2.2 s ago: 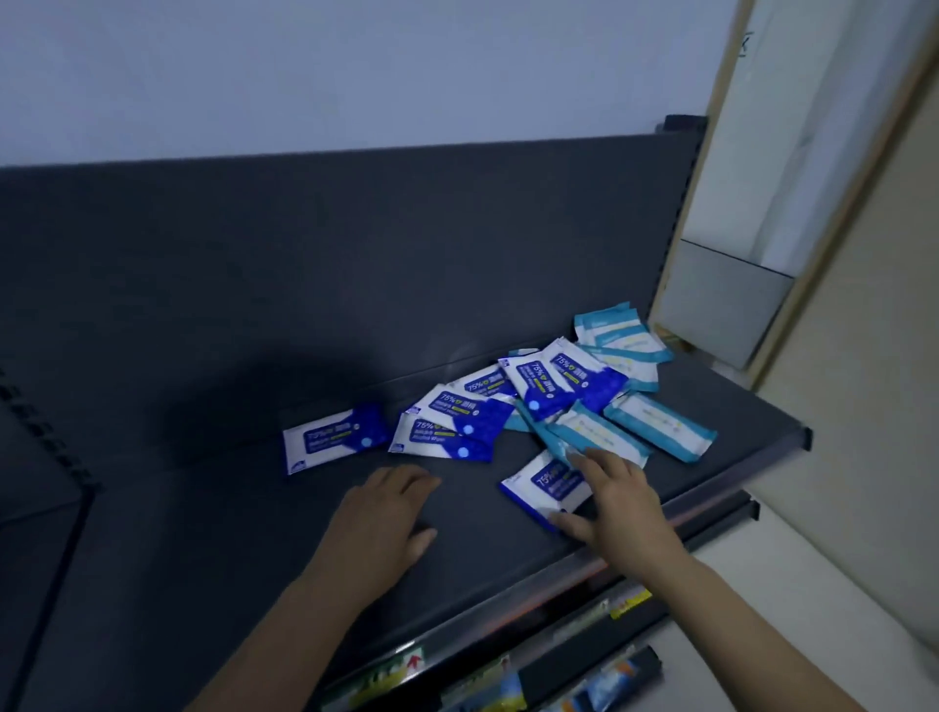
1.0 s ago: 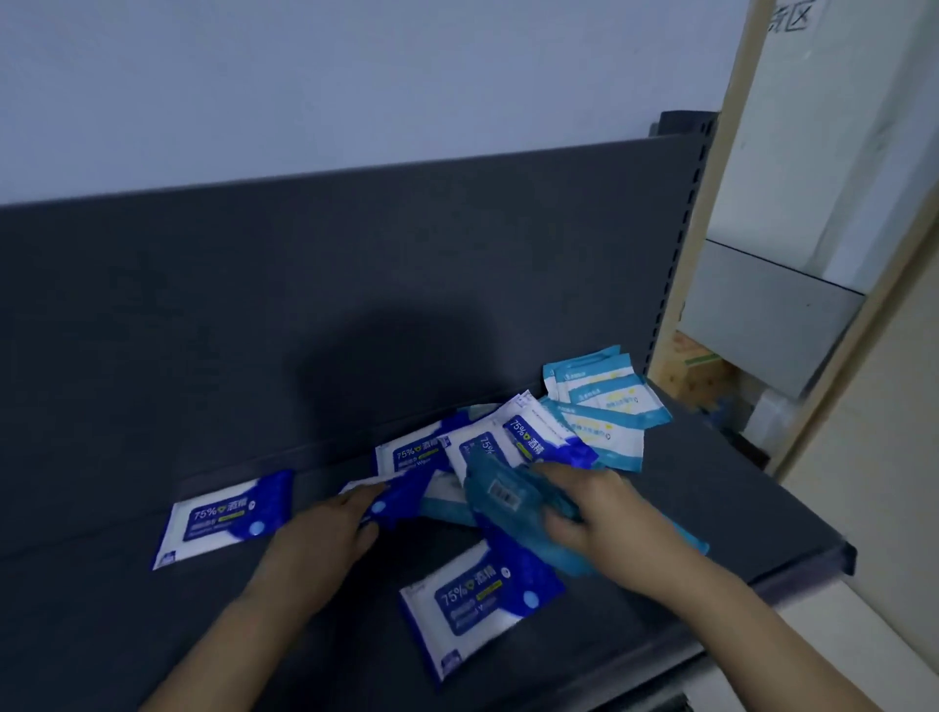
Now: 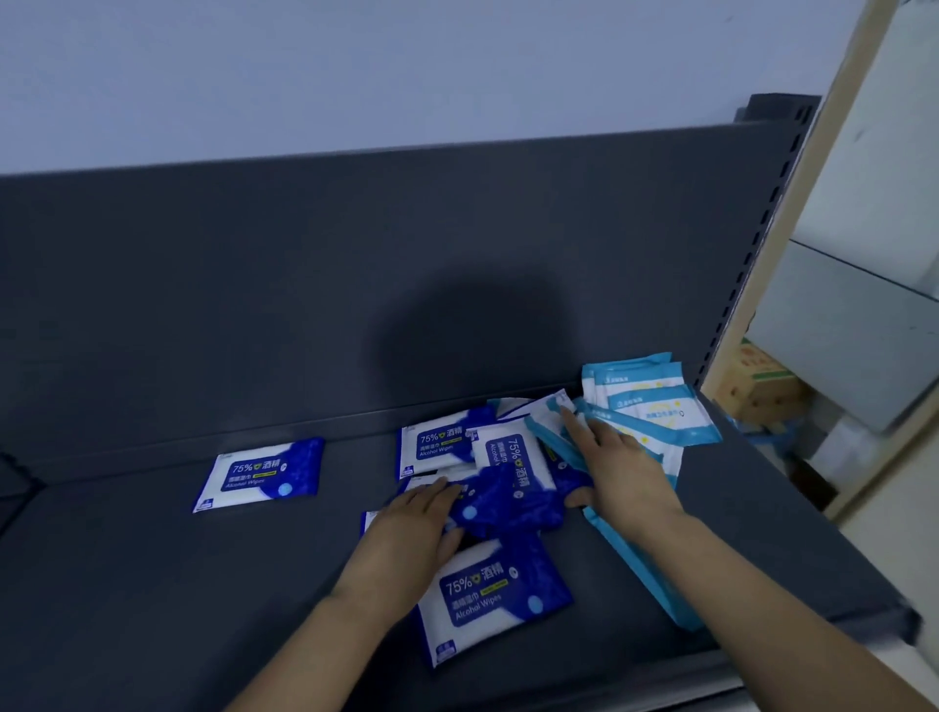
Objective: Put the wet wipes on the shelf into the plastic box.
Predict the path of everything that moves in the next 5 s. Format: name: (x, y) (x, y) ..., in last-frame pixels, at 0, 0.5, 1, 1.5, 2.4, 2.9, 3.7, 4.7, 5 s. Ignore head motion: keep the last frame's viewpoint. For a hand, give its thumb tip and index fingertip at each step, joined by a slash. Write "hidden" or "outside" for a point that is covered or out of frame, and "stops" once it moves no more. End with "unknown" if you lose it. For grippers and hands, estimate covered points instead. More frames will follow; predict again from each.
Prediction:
bunch of blue and white wipes packs: (469, 504) (510, 451) (465, 419) (163, 555) hidden hidden hidden hidden hidden
teal and white wipes pack: (565, 440) (578, 438) (577, 425) (417, 495) hidden hidden hidden hidden hidden
blue and white alcohol wipes pack: (547, 426) (556, 423) (543, 421) (357, 467) hidden hidden hidden hidden hidden
left hand: (473, 516)/(461, 467) (513, 466)/(502, 441) (457, 456)/(449, 412) (166, 600)/(164, 568) unknown
right hand: (564, 497)/(566, 402) (567, 450)/(560, 400) (582, 447)/(578, 404) (409, 503)/(395, 464) unknown

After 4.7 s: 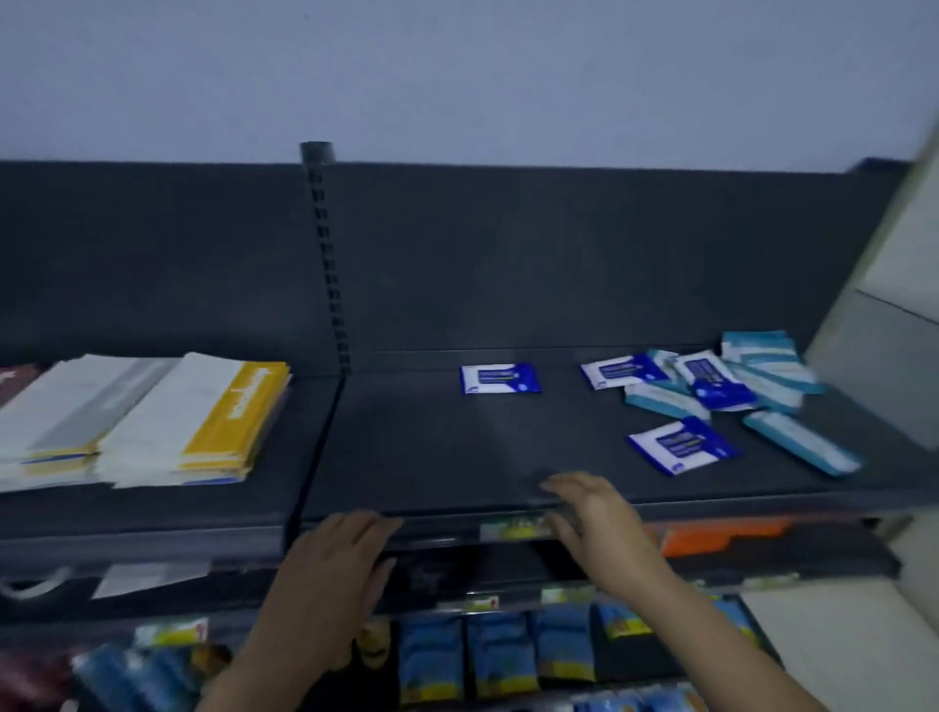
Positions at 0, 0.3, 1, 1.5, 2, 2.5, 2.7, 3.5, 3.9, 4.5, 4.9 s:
blue and white alcohol wipes pack: (681, 445) (681, 445) (683, 446) (677, 416) (677, 416) (677, 416) (677, 416) (677, 416) (682, 432) (696, 448) hidden
teal and white wipes pack: (801, 442) (801, 442) (786, 432) (808, 364) (772, 396) (780, 403) (784, 412) (778, 361) (721, 389) (742, 383) (719, 376)
bunch of teal and white wipes packs: (760, 348) (760, 348) (760, 348) (760, 348) (760, 348) (766, 345) (780, 351) (670, 363) (691, 392) (709, 411) (638, 390)
bunch of teal and white wipes packs: (773, 382) (773, 382) (773, 382) (773, 382) (766, 371) (781, 373) (790, 378) (800, 329) (744, 362) (765, 349) (738, 330)
left hand: (397, 564)/(396, 536) (551, 538)/(562, 490) (714, 441)/(709, 405) (675, 407)/(693, 388) (737, 379)/(724, 352) (757, 350)/(716, 334) (772, 355)/(753, 353) (643, 341)/(629, 335) (694, 397)/(655, 368) (713, 434)/(674, 396) (634, 425)/(602, 391)
right hand: (549, 514)/(538, 482) (703, 482)/(695, 451) (766, 437)/(790, 410) (827, 372)/(815, 353) (772, 383)/(790, 346) (776, 393)/(811, 344) (784, 402)/(802, 362) (786, 349)/(818, 320) (735, 382)/(752, 364) (751, 381)/(768, 347) (719, 365)/(736, 327)

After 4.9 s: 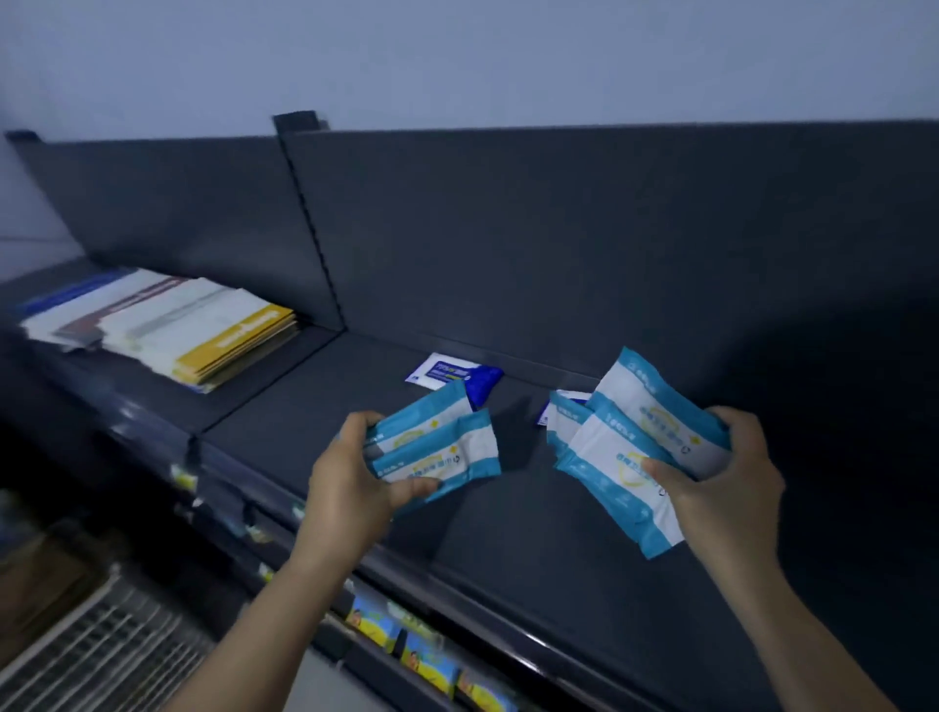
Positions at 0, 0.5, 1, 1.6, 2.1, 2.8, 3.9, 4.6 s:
teal and white wipes pack: (616, 477) (208, 448) outside outside outside hidden hidden hidden
bunch of teal and white wipes packs: (433, 445) outside outside outside outside hidden hidden hidden
bunch of teal and white wipes packs: (656, 418) (197, 383) outside outside outside outside hidden hidden
blue and white alcohol wipes pack: (563, 407) (563, 407) (563, 407) (563, 407) (563, 407) (563, 407) (563, 407) (583, 414)
left hand: (436, 485)/(394, 428) (46, 521)/outside outside outside outside outside (422, 398)/(446, 364) (458, 393)/(477, 362)
right hand: (642, 461)/(690, 413) (240, 429)/(247, 372) outside outside outside (12, 431)/(29, 405) (507, 469)/(544, 444) (582, 430)/(607, 400)

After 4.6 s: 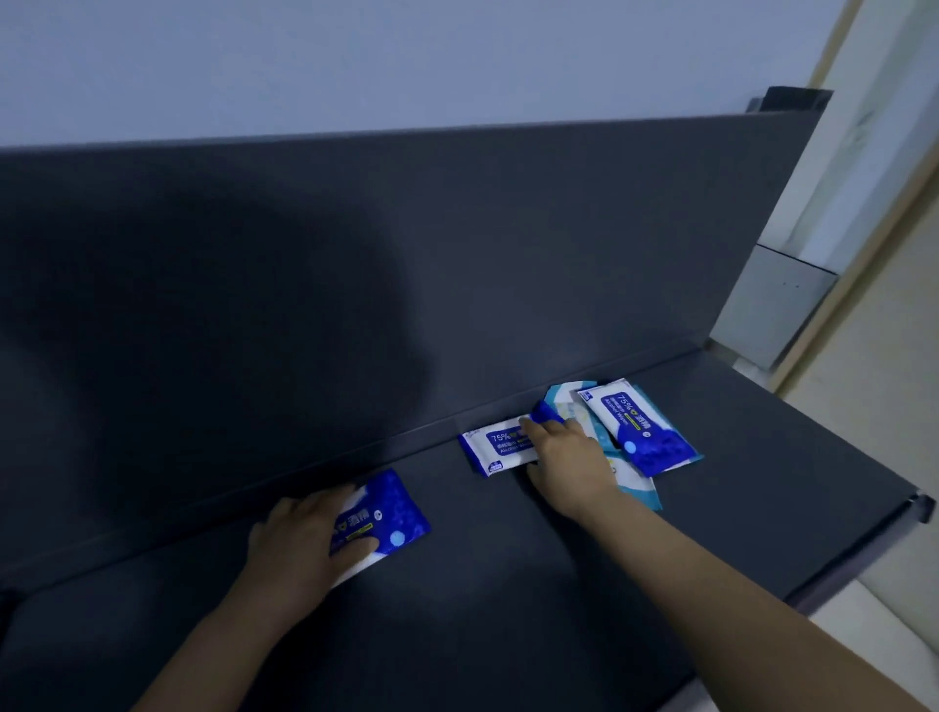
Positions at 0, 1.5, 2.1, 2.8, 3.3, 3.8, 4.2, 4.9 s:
blue and white alcohol wipes pack: (364, 526) (589, 489) (530, 522) hidden hidden hidden hidden hidden
blue and white alcohol wipes pack: (509, 442) (668, 426) (677, 428) outside hidden hidden hidden hidden
blue and white alcohol wipes pack: (640, 426) (628, 398) (632, 413) outside hidden hidden hidden hidden
teal and white wipes pack: (624, 477) (646, 486) (597, 496) hidden hidden hidden hidden hidden
teal and white wipes pack: (575, 408) (583, 389) (512, 422) hidden hidden hidden hidden hidden
left hand: (379, 526)/(355, 470) (605, 453)/(573, 418) (512, 483)/(499, 475) unknown
right hand: (532, 457)/(522, 414) (637, 457)/(655, 422) (638, 449)/(650, 413) outside unknown

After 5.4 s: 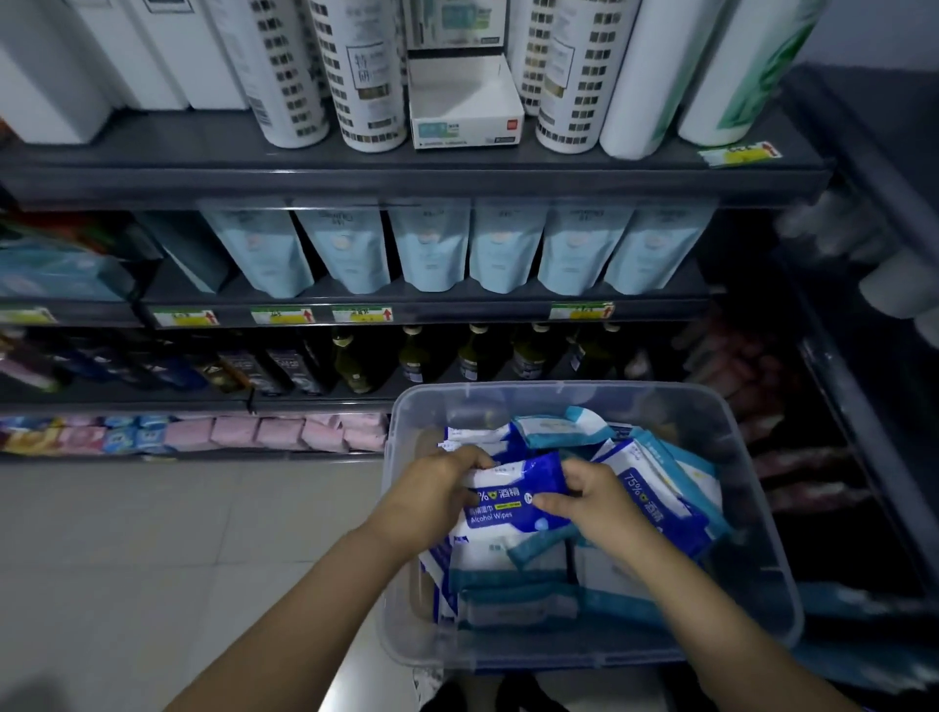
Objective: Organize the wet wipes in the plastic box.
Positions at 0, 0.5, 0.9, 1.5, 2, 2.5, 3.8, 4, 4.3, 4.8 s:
blue and white alcohol wipes pack: (509, 496) (375, 452) (371, 462) (394, 454) (403, 414) (344, 473) (350, 472) (354, 466) (350, 473) (354, 462)
blue and white alcohol wipes pack: (481, 443) (479, 464) (473, 467) (479, 442) (407, 408) (344, 466) (349, 466) (352, 462) (350, 467) (353, 457)
stack of blue and white wipes packs: hidden hidden hidden hidden (488, 470) (476, 464) (482, 468) (480, 469) (477, 465) (473, 420)
left hand: (473, 487)/(488, 461) (351, 466)/(350, 455) (355, 478)/(345, 458) (369, 441)/(373, 428) (411, 422)/(392, 402) (339, 470)/(317, 457) (346, 471)/(324, 454) (350, 466)/(329, 449) (345, 471)/(327, 456) (350, 462)/(328, 447)
right hand: (530, 498)/(530, 478) (479, 442)/(472, 416) (488, 464)/(475, 429) (491, 444)/(486, 433) (419, 396)/(411, 368) (489, 462)/(482, 437) (495, 483)/(491, 455) (490, 492)/(491, 463) (479, 477)/(476, 433) (477, 434)/(480, 406)

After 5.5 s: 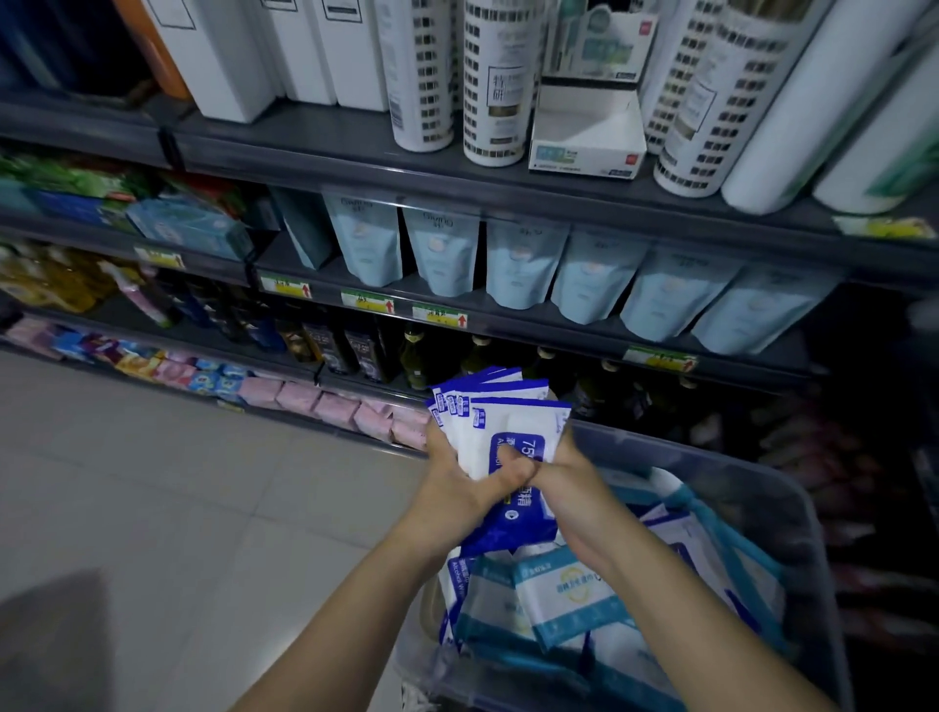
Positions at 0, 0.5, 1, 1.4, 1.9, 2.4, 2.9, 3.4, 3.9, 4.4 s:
blue and white alcohol wipes pack: (491, 462) (497, 446) (561, 439) (526, 470) (495, 479) (498, 475) stops
blue and white alcohol wipes pack: (494, 462) (497, 446) (561, 439) (526, 470) (495, 479) (498, 475) stops
stack of blue and white wipes packs: (511, 467) (499, 450) (563, 442) (527, 470) (495, 479) (498, 475) stops
pair of blue and white wipes packs: (466, 554) (466, 554) (466, 554) (466, 554) (466, 554) (466, 554) (466, 554) (479, 572) (495, 487) (376, 465)
left hand: (526, 463)/(482, 413) (530, 436)/(496, 409) (564, 440)/(558, 432) (433, 474)/(437, 459) (430, 473)/(440, 457) (434, 473)/(439, 450) (432, 473)/(432, 448) (434, 473)/(428, 447) (496, 475)/(496, 455) (368, 445)/(366, 432)
right hand: (493, 444)/(506, 413) (573, 430)/(565, 380) (576, 444)/(587, 417) (524, 468)/(554, 438) (485, 471)/(501, 463) (490, 515)/(530, 468) (478, 526)/(507, 513) (484, 568)/(501, 537) (514, 445)/(517, 435) (498, 544)/(502, 509)

